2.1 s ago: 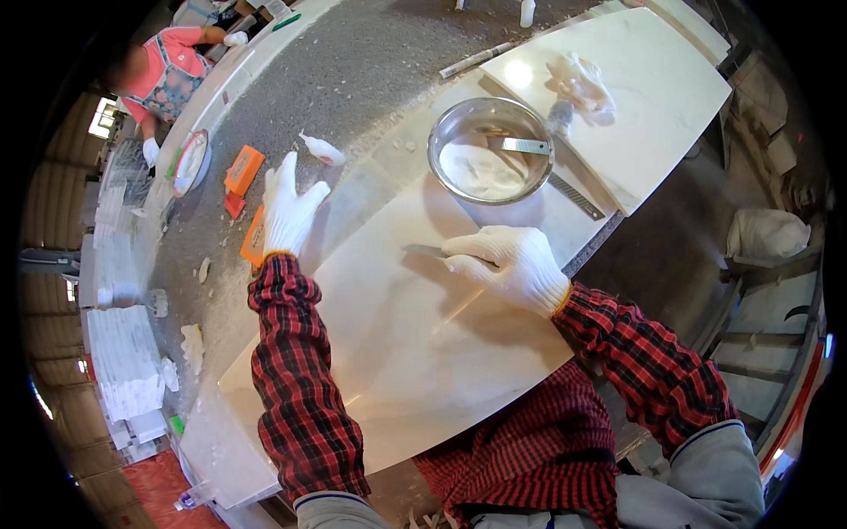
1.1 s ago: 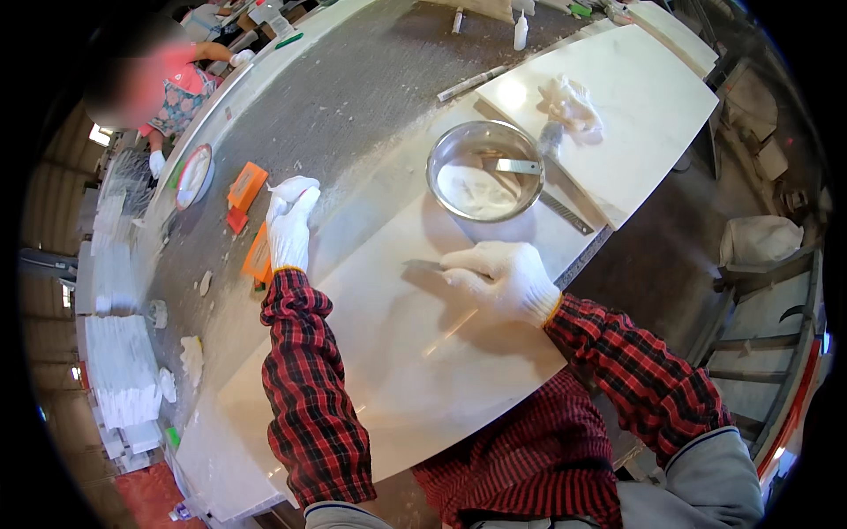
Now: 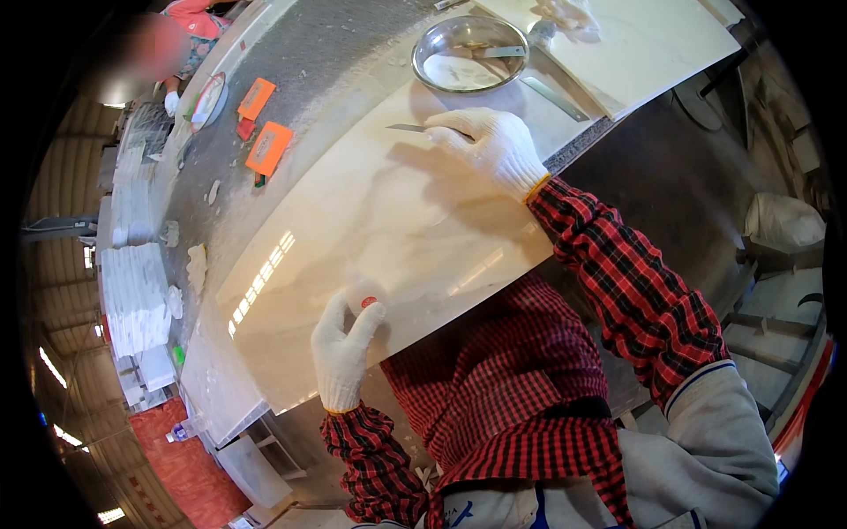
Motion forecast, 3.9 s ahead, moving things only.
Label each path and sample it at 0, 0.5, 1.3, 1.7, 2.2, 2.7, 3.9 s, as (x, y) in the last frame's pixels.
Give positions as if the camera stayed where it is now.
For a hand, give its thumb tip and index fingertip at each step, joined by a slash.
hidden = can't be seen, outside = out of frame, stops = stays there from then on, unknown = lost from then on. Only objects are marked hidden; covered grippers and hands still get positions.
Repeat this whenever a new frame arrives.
small white squeeze bottle with red label: (363, 296) (400, 275) (416, 260) (414, 259) (416, 250) (415, 251) (404, 258)
left hand: (375, 304)/(368, 291) (407, 281)/(398, 281) (413, 267)/(402, 267) (411, 267)/(403, 272) (411, 259)/(403, 267) (411, 258)/(401, 269) (395, 263)/(391, 271)

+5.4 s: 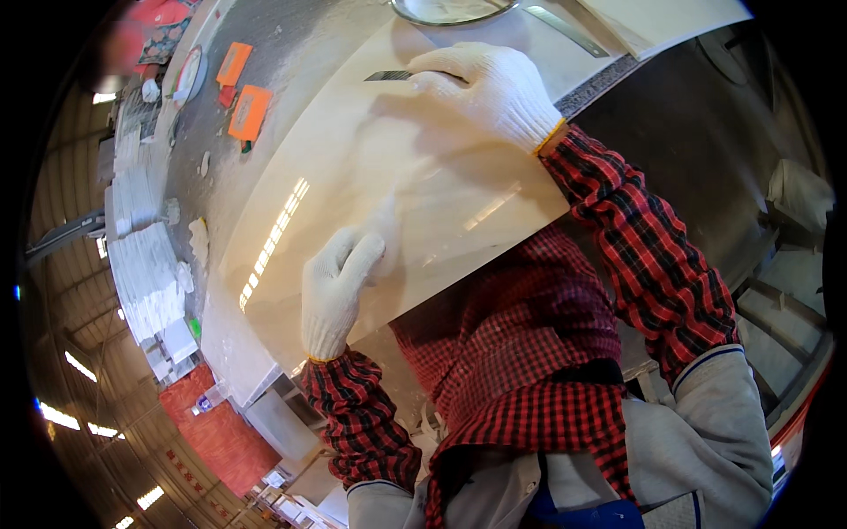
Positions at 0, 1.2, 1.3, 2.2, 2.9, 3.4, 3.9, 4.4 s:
small white squeeze bottle with red label: (381, 234) (365, 246) (365, 247) (267, 215) (293, 51) (278, 56) stops
thin metal scraper blade: (396, 75) (398, 73) (398, 73) (401, 83) (411, 80) (408, 76) outside outside
left hand: (372, 236)/(378, 242) (359, 245)/(366, 247) (358, 244)/(365, 248) (287, 216)/(297, 201) (312, 58)/(288, 56) (292, 278)/(278, 261) (335, 291)/(319, 283) (334, 296)/(317, 285)
right hand: (421, 83)/(424, 65) (428, 80)/(429, 63) (428, 80)/(429, 63) (430, 89)/(428, 75) (439, 88)/(437, 74) (444, 71)/(435, 61) outside outside

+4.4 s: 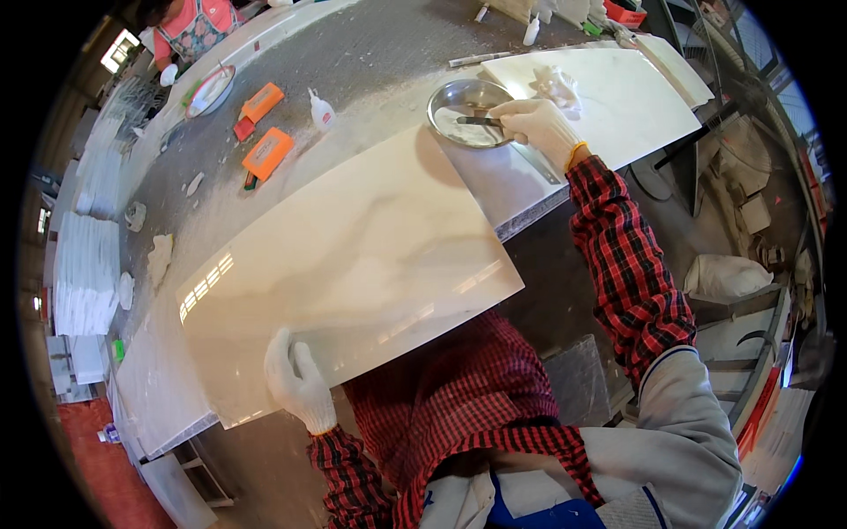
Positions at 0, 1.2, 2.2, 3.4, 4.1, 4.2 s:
thin metal scraper blade: (479, 120) (470, 186) (456, 238) (416, 252) (471, 174) (468, 171)
left hand: (297, 348)/(283, 334) (300, 351)/(278, 330) (405, 313)/(382, 286) (405, 311)/(388, 288) (473, 284)/(444, 234) (480, 281)/(451, 231)
right hand: (505, 121)/(492, 116) (503, 188)/(488, 180) (482, 236)/(473, 228) (444, 242)/(434, 232) (500, 185)/(494, 172) (496, 181)/(490, 168)

